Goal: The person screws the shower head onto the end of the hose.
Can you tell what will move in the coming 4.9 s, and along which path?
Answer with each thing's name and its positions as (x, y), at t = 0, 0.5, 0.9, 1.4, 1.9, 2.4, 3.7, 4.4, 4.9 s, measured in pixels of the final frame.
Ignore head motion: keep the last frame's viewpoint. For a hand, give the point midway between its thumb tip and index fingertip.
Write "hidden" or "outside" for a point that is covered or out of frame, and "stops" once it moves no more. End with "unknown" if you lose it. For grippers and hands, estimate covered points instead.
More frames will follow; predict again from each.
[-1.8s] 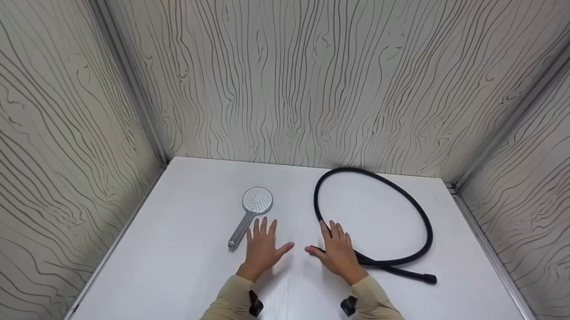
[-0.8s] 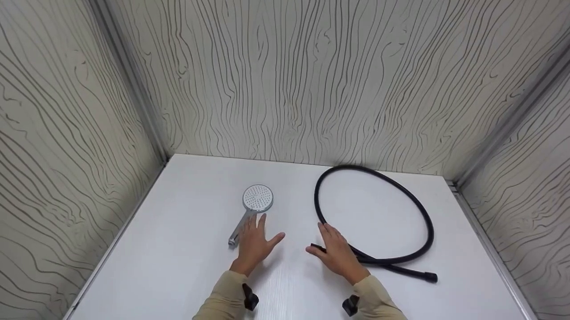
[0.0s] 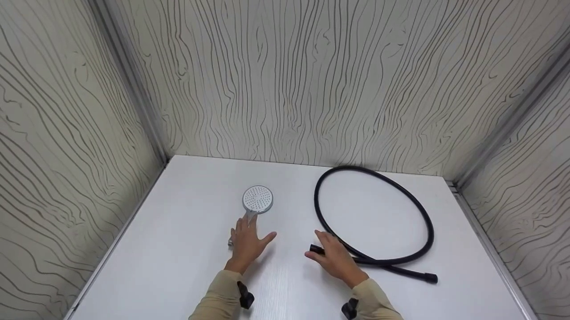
left hand: (273, 232) (267, 232) (263, 234) (261, 235) (260, 235) (258, 236) (251, 238) (261, 242) (267, 240)
right hand: (317, 249) (317, 252) (318, 255) (318, 256) (317, 258) (321, 261) (325, 265) stops

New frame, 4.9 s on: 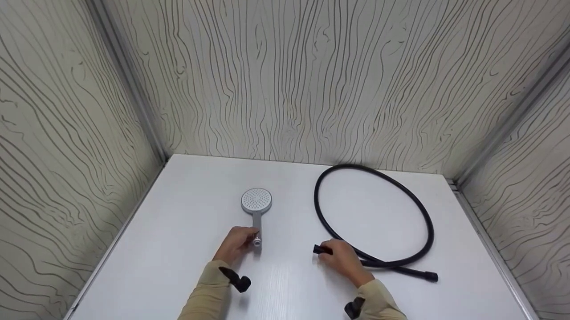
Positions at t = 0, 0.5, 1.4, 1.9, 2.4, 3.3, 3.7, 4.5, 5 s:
left hand: (267, 239) (268, 236) (275, 234) (277, 233) (281, 232) (286, 232) (289, 231) (295, 231) (298, 230)
right hand: (327, 260) (327, 255) (327, 250) (326, 246) (327, 245) (324, 245) (321, 246) (315, 248) (314, 249)

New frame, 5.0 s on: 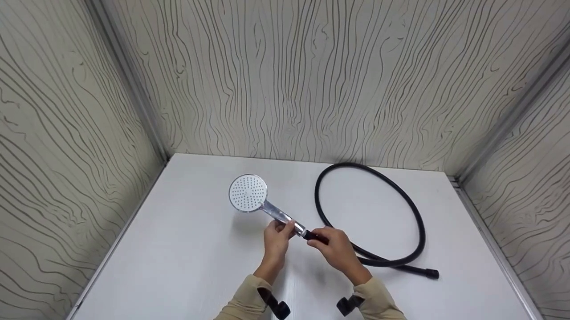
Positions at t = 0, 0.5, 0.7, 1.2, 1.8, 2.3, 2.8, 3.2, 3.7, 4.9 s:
chrome shower head: (260, 203) (257, 210) (257, 212) (257, 213) (256, 214) (257, 215) (255, 216) (255, 215) (265, 217) (260, 218)
left hand: (298, 228) (297, 234) (297, 235) (296, 236) (296, 238) (297, 237) (297, 237) (297, 236) (303, 241) (299, 242)

